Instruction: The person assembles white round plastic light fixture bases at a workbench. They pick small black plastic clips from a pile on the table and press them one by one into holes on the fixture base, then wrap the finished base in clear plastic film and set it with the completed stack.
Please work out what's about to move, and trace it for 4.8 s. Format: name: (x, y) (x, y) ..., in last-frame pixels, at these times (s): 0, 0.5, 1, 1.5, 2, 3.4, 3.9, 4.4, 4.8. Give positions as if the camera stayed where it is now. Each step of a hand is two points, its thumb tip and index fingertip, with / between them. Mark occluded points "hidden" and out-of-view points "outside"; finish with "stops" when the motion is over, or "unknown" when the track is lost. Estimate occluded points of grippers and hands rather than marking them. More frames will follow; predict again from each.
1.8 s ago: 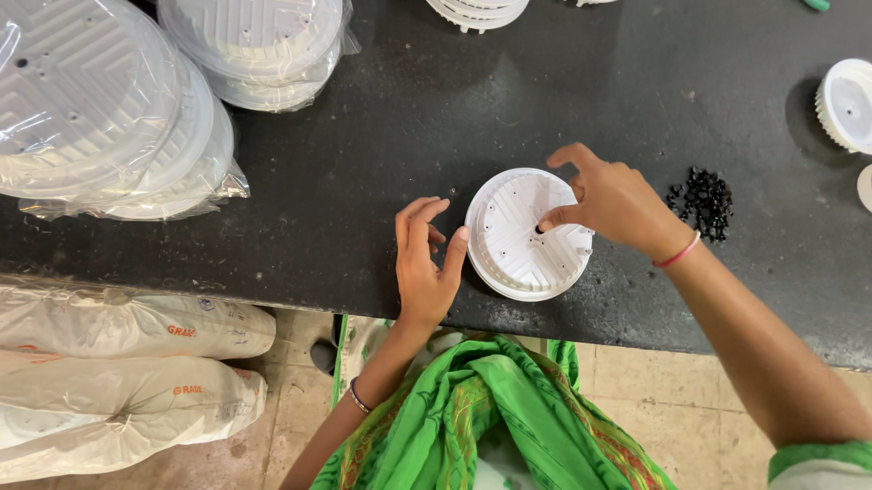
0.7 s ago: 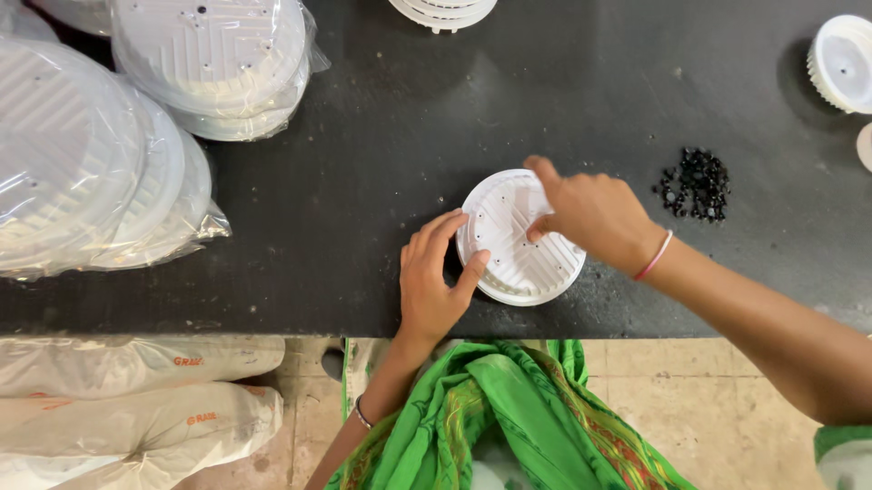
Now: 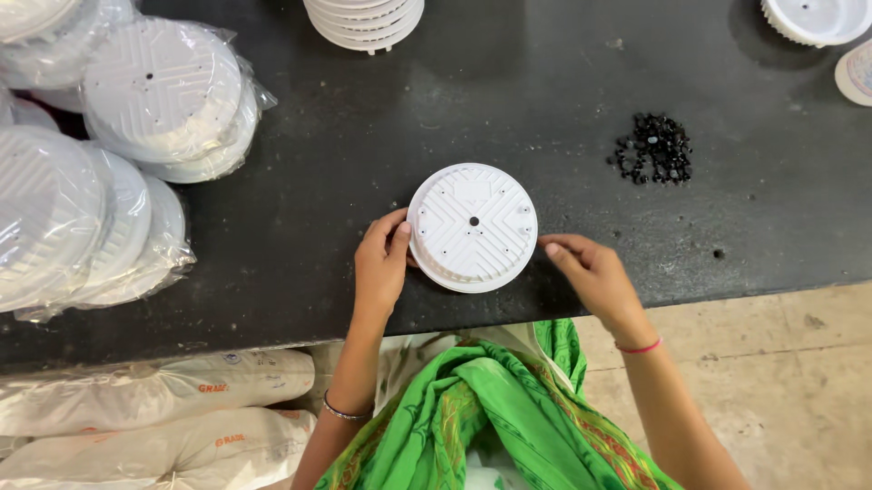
white round plastic fixture base: (473, 226) (497, 211) (485, 212) stops
left hand: (404, 225)/(410, 213) (438, 229)/(435, 208) (426, 229)/(428, 207) stops
right hand: (551, 250)/(540, 243) (590, 220)/(581, 209) (596, 234)/(576, 215) (588, 233)/(572, 220) (580, 228)/(575, 208) (543, 197)/(537, 189) (551, 199)/(540, 187) (545, 201)/(544, 189) (546, 204)/(544, 193)

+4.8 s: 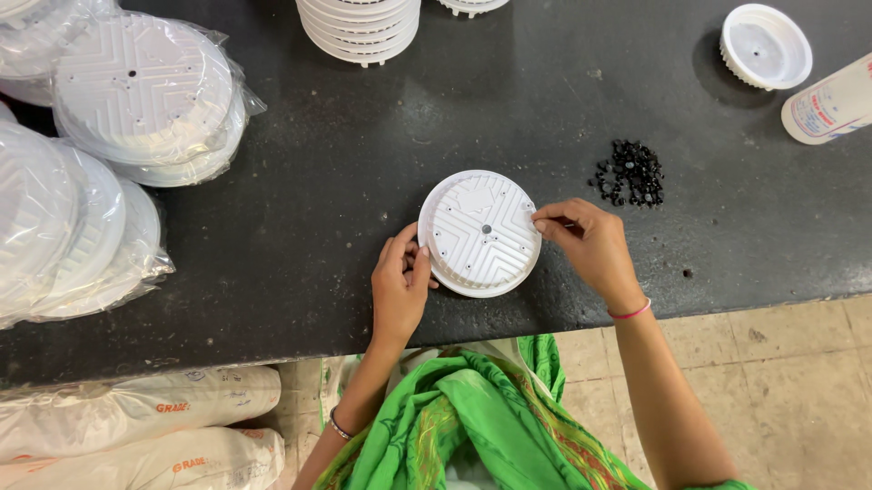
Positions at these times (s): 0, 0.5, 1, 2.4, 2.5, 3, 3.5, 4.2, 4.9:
right hand: (540, 226)/(539, 215) (543, 213)/(544, 209) (537, 201)/(536, 194) (535, 207)/(533, 194) (535, 207)/(533, 195) (534, 209)/(534, 197) (535, 209)/(533, 194) (535, 210)/(541, 199) (508, 212)/(507, 199)

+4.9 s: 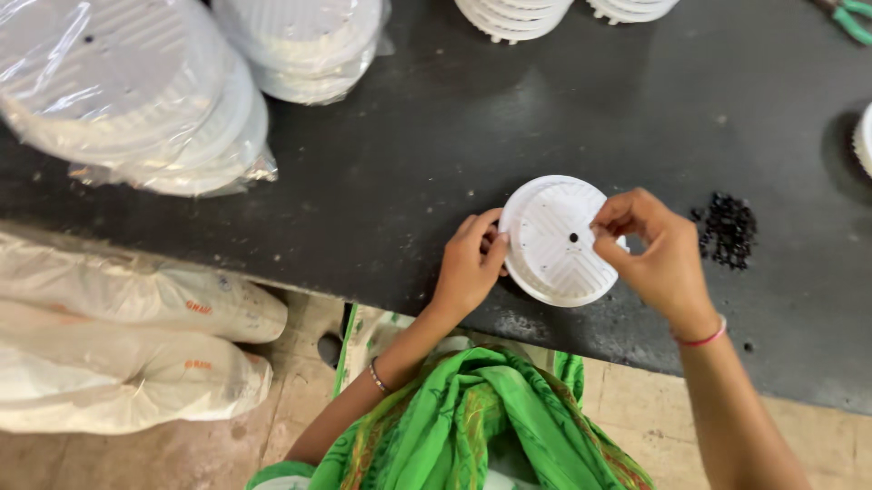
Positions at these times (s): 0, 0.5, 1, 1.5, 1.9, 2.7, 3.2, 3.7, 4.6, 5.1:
white round plastic fixture base: (564, 241) (552, 236) (548, 237) (551, 237) (550, 236) (549, 237) (548, 238) (550, 241) (569, 252) (606, 266)
small black plastic plug: (574, 237) hidden hidden hidden hidden hidden hidden hidden (581, 250) (620, 265)
left hand: (506, 236)/(506, 214) (504, 234)/(503, 211) (502, 235)/(502, 211) (504, 236)/(503, 211) (503, 235)/(502, 212) (502, 236)/(500, 211) (502, 236)/(500, 211) (503, 239)/(503, 214) (514, 250)/(510, 225) (557, 259)/(546, 226)
right hand: (595, 233)/(599, 219) (530, 230)/(525, 214) (523, 227)/(518, 214) (526, 230)/(525, 218) (523, 230)/(522, 215) (528, 251)/(531, 234) (527, 248)/(523, 233) (526, 252)/(525, 237) (649, 277)/(637, 275) (662, 287)/(648, 283)

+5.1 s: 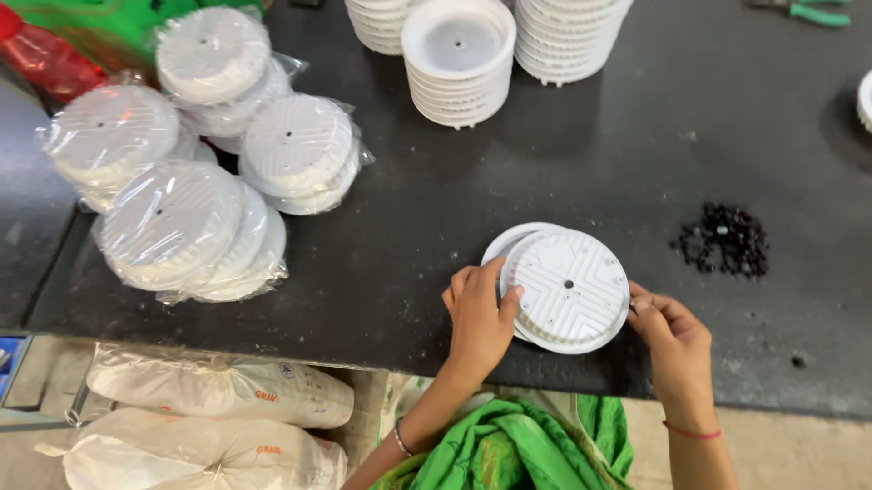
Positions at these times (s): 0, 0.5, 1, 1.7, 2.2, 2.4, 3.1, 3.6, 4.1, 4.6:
white round plastic fixture base: (567, 289) (537, 67) (488, 5) hidden hidden hidden hidden (428, 56) (428, 56) hidden
white round plastic fixture base: (534, 276) (534, 276) (534, 276) (534, 276) (555, 280) (526, 285) (506, 291) stops
small black plastic plug: (568, 284) (529, 151) (487, 10) hidden hidden hidden hidden hidden hidden hidden
left hand: (519, 291)/(503, 263) (497, 133)/(497, 105) (478, 50)/(501, 32) (517, 314)/(525, 273) (508, 305)/(507, 291) (477, 272)/(486, 265) (456, 291)/(466, 293) (455, 290)/(461, 294) (438, 275)/(446, 283) (440, 273)/(447, 287)
right hand: (644, 300)/(632, 299) (655, 285)/(646, 280) (642, 286)/(637, 279) (648, 286)/(645, 283) (643, 291)/(638, 287) (638, 295)/(633, 291) (477, 306)/(482, 291) (589, 273)/(594, 258) (660, 273)/(665, 267) (650, 282)/(655, 272)

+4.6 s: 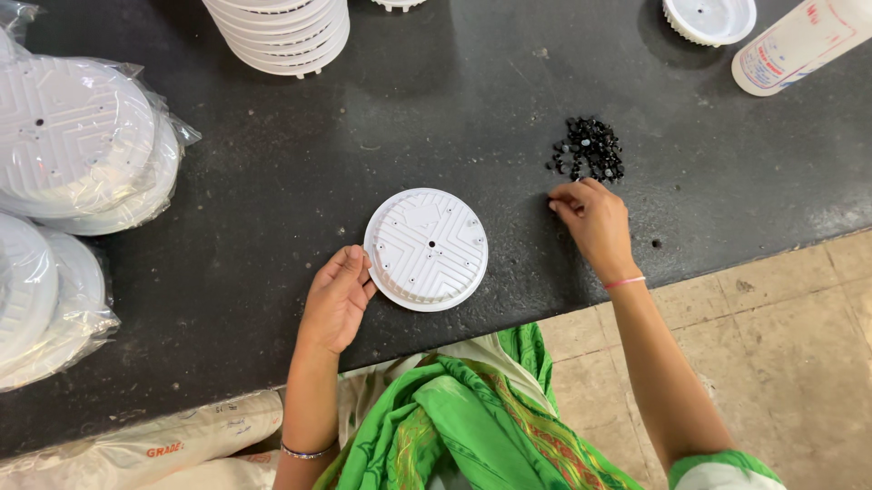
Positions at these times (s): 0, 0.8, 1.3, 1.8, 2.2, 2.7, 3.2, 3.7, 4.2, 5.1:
small black plastic plug: (550, 201) (550, 204) (431, 242) (425, 242) (427, 243) hidden hidden hidden (439, 244) (439, 244)
left hand: (352, 251)/(364, 263) (363, 245)/(377, 258) (364, 245)/(376, 256) (363, 244)/(375, 254) (363, 244)/(375, 254) (361, 240)/(376, 251) (371, 244)/(385, 252) (381, 250)/(391, 256) (376, 250)/(386, 254) (373, 250)/(386, 253)
right hand: (554, 205)/(556, 194) (552, 207)/(554, 196) (443, 249)/(432, 235) (436, 251)/(425, 238) (431, 238)/(413, 184) (434, 238)/(402, 176) (426, 239)/(398, 186) (389, 266)/(383, 253) (474, 223)/(474, 212) (488, 226)/(486, 217)

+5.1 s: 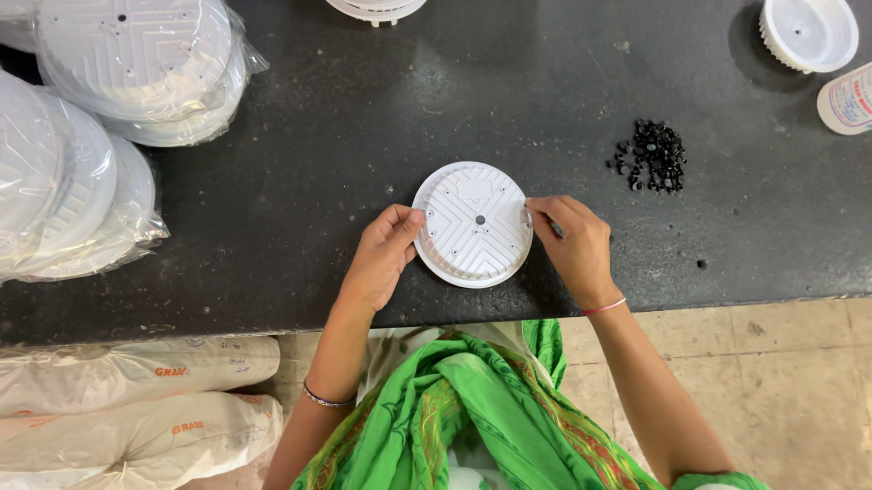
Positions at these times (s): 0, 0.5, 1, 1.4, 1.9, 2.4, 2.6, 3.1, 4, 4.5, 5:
left hand: (415, 214)/(425, 220) (416, 215)/(426, 221) (416, 215)/(425, 222) (416, 215)/(426, 223) (413, 212)/(416, 200) (430, 218)/(421, 184) stops
right hand: (534, 212)/(534, 203) (545, 220)/(547, 209) (538, 231)/(539, 219) (537, 232)/(537, 222) (544, 223)/(545, 212) (442, 217)/(438, 203) (439, 218)/(434, 205) (434, 218)/(428, 207) (445, 237)/(439, 225) stops

